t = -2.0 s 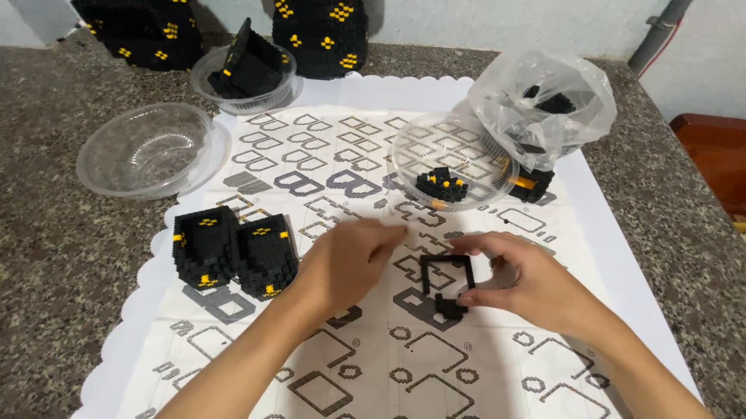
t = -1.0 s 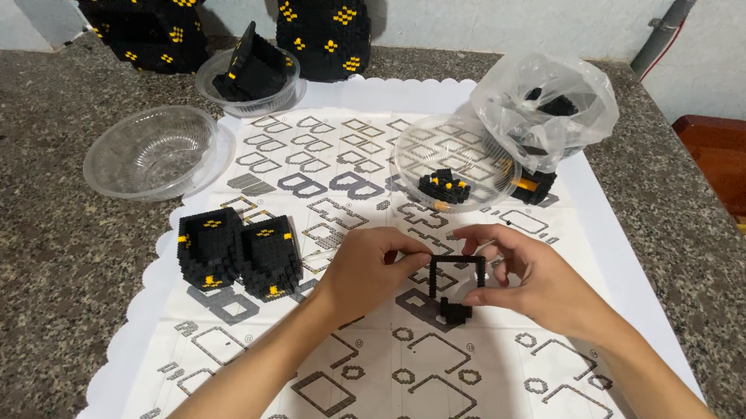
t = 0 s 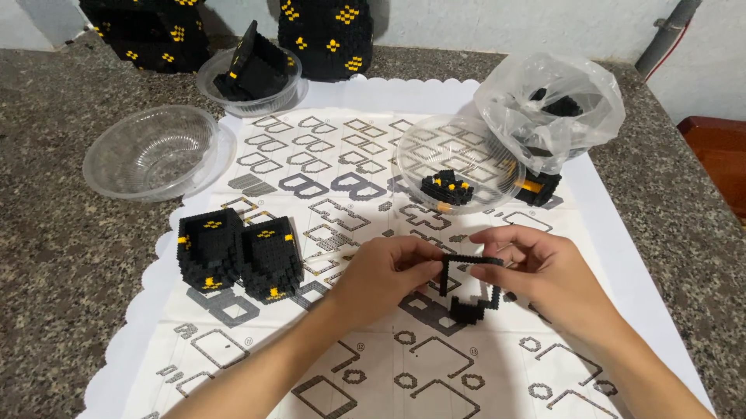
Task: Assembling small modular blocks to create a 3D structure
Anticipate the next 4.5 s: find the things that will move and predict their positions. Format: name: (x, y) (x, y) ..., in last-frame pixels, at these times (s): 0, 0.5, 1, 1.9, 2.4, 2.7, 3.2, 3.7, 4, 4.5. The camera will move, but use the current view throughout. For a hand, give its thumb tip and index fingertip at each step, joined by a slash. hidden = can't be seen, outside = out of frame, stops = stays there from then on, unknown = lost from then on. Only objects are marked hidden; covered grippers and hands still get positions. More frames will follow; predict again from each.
black block frame: (470, 286) (468, 283) (466, 274) (465, 275) (465, 276) (464, 275) (459, 277) (456, 286) (465, 301) (466, 298)
tiny black block: hidden hidden hidden hidden hidden hidden (429, 215) (423, 231) (428, 237) (435, 247)
left hand: (439, 266)/(444, 263) (443, 271)/(441, 262) (441, 267)/(438, 258) (437, 266)/(437, 258) (442, 271)/(439, 263) (442, 269)/(439, 261) (435, 245)/(436, 224) (424, 239)/(429, 228) (429, 246)/(435, 236) (439, 261)/(444, 241)
right hand: (474, 273)/(469, 242) (473, 265)/(469, 241) (502, 220)/(488, 204) (457, 204)/(456, 192) (452, 168)/(445, 166) (445, 172)/(432, 178) (444, 217)/(431, 207) (450, 275)/(425, 248) (455, 284)/(446, 261) (461, 269)/(448, 267)

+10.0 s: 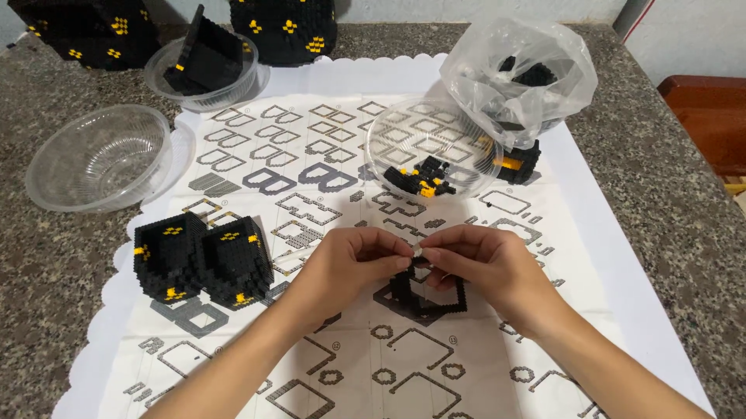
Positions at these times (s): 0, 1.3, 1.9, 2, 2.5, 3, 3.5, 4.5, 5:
black block frame: (429, 286) (437, 270) (438, 272) (437, 271) (441, 274) (440, 282) (444, 284) (436, 286) (437, 289)
left hand: (408, 264)/(411, 257) (416, 258)/(417, 249) (418, 257)/(421, 247) (416, 257)/(422, 246) (416, 263)/(422, 247) (418, 276)/(425, 260) (413, 275)/(422, 244) (396, 271)/(387, 276) (404, 282)/(390, 293)
right hand: (431, 256)/(424, 249) (417, 280)/(417, 244) (418, 280)/(415, 241) (419, 283)/(415, 242) (421, 283)/(415, 234) (418, 289)/(414, 232) (419, 291)/(411, 240) (434, 323)/(416, 211) (436, 324)/(414, 218)

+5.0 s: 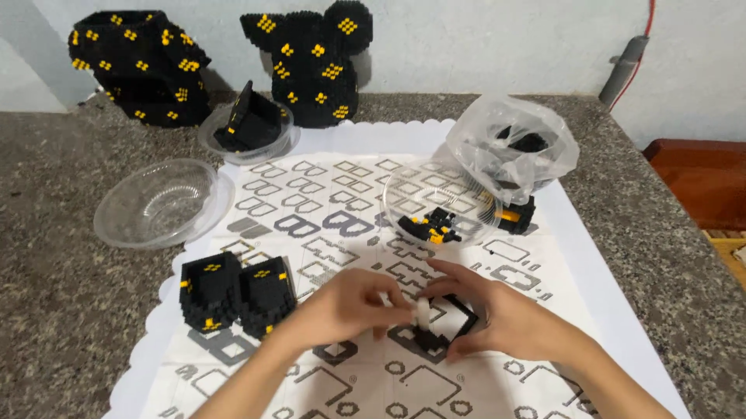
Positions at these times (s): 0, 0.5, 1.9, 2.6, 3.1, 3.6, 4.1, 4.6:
black block frame: (445, 325) (445, 323) (431, 321) (423, 324) (423, 309) (430, 276) (426, 275) (429, 283)
small white plastic tool: (422, 312) (423, 302) (408, 293) hidden hidden hidden hidden hidden
left hand: (416, 316)/(403, 326) (411, 308)/(403, 316) (413, 292)/(395, 307) (409, 278)/(413, 283) (376, 265)/(384, 253) (407, 272)/(413, 271) (405, 270)/(407, 278) (408, 274)/(408, 281)
right hand: (445, 357)/(426, 260) (452, 353)/(426, 259) (445, 348)/(429, 252) (445, 341)/(431, 258) (442, 328)/(430, 267) (449, 296)/(452, 241) (462, 274)/(444, 273) (462, 280)/(446, 281)

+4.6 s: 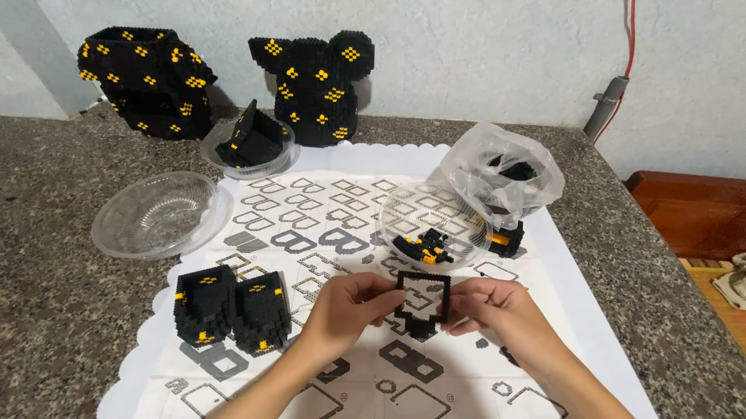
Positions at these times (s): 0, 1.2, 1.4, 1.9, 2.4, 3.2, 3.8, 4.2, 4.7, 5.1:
black block frame: (422, 304) (337, 317) stops
clear plastic bowl of loose black and yellow blocks: (435, 228) (440, 231) (440, 236) (445, 249) (454, 258) (456, 259) (457, 262) (457, 262) (475, 278) (477, 279)
left hand: (401, 295)/(401, 301) (395, 307)/(393, 274) (395, 312)/(403, 273) (400, 312)/(415, 298) (403, 311)/(414, 302) (406, 314)/(415, 305) (407, 313)/(417, 305) (409, 317)/(416, 303) (422, 329)/(425, 319) (427, 332)/(426, 323)
right hand: (453, 301)/(438, 302) (471, 292)/(455, 292) (461, 291)/(448, 295) (471, 286)/(460, 267) (463, 300)/(451, 283) (462, 300)/(451, 287) (468, 302)/(458, 284) (464, 292)/(460, 280) (463, 284)/(460, 277) (454, 291)/(445, 281)

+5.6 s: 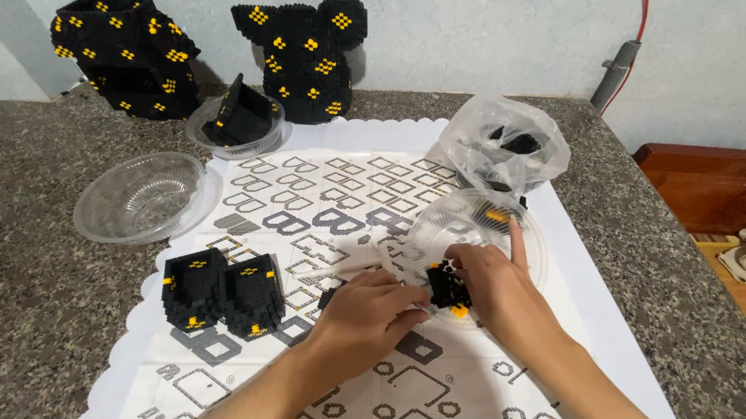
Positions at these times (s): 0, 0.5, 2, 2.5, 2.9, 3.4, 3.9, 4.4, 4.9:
clear plastic bowl of loose black and yellow blocks: (477, 260) (481, 260) (438, 221) stops
tiny black block: hidden hidden (438, 288) (419, 308) (423, 304) (428, 299) (427, 295) (424, 301) (423, 294)
left hand: (423, 313)/(423, 306) (420, 306)/(420, 298) (401, 288)/(402, 240) (429, 317)/(419, 308) (406, 291)/(415, 284) (419, 303)/(429, 294) (418, 295)/(423, 289) stops
right hand: (468, 270)/(452, 261) (498, 278)/(468, 278) (437, 297)/(437, 289) (427, 311)/(428, 299) (430, 310)/(433, 292) (431, 312)/(435, 286) (435, 311)/(436, 284) (426, 319)/(432, 286) (433, 308)/(433, 277)

